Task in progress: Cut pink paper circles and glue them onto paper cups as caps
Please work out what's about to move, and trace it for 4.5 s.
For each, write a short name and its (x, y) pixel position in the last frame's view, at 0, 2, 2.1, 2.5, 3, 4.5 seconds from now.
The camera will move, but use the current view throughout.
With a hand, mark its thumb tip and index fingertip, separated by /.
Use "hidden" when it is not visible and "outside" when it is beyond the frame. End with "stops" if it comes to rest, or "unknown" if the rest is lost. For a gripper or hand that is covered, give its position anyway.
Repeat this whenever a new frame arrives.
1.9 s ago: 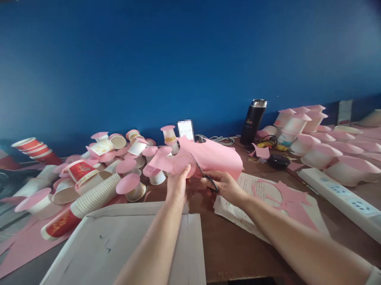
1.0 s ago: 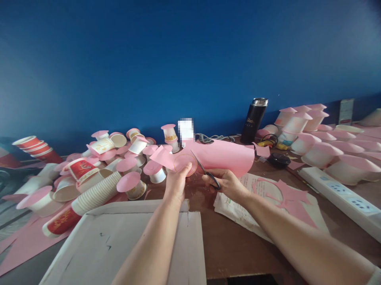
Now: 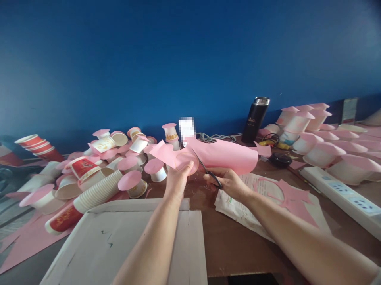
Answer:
large pink paper sheet: (217, 156) (231, 151) (230, 151) (230, 152) (231, 151) (233, 157)
right hand: (205, 176)/(209, 184) (205, 176)/(204, 181) (205, 175)/(204, 181) (205, 175)/(205, 182) (204, 175)/(200, 172) (206, 172)/(199, 171)

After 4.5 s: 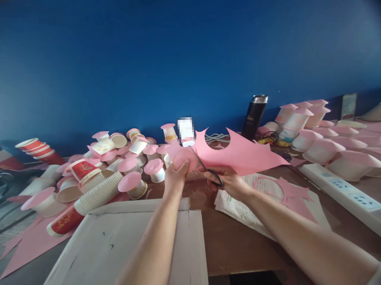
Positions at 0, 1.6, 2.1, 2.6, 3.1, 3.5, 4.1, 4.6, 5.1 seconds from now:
large pink paper sheet: (232, 156) (233, 158) (233, 158) (233, 158) (235, 160) (234, 164) stops
right hand: (205, 172)/(198, 171) (205, 172)/(198, 170) (211, 168)/(202, 175) (206, 171)/(199, 173) (207, 173)/(201, 175) (204, 175)/(200, 175) (205, 174)/(199, 172) (206, 175)/(202, 177) (206, 175)/(202, 177)

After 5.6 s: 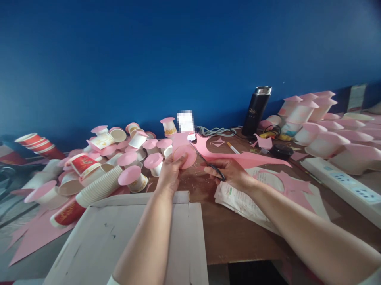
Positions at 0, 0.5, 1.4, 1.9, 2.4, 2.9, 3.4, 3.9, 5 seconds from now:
left hand: (189, 154)/(187, 149) (189, 153)/(187, 148) (185, 152)/(183, 152) (188, 152)/(187, 155) (192, 153)/(189, 156) (194, 154)/(190, 156) (192, 154)/(189, 156) (187, 153)/(185, 153) (188, 154)/(189, 154)
right hand: (205, 168)/(205, 174) (205, 169)/(205, 173) (204, 168)/(200, 168) (202, 170)/(197, 167) stops

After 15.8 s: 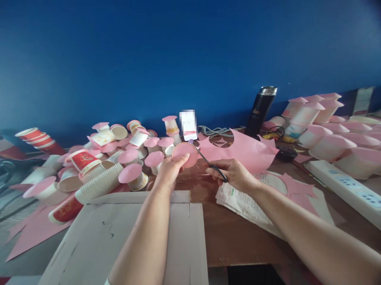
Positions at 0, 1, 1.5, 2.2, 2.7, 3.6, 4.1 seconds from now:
black-handled scissors: (211, 165) (222, 153) (211, 162) (210, 166) stops
large pink paper sheet: (241, 153) (227, 162) (220, 161) stops
right hand: (207, 170)/(204, 170) (215, 154)/(214, 153) (207, 167)/(205, 165) (206, 170)/(202, 167) stops

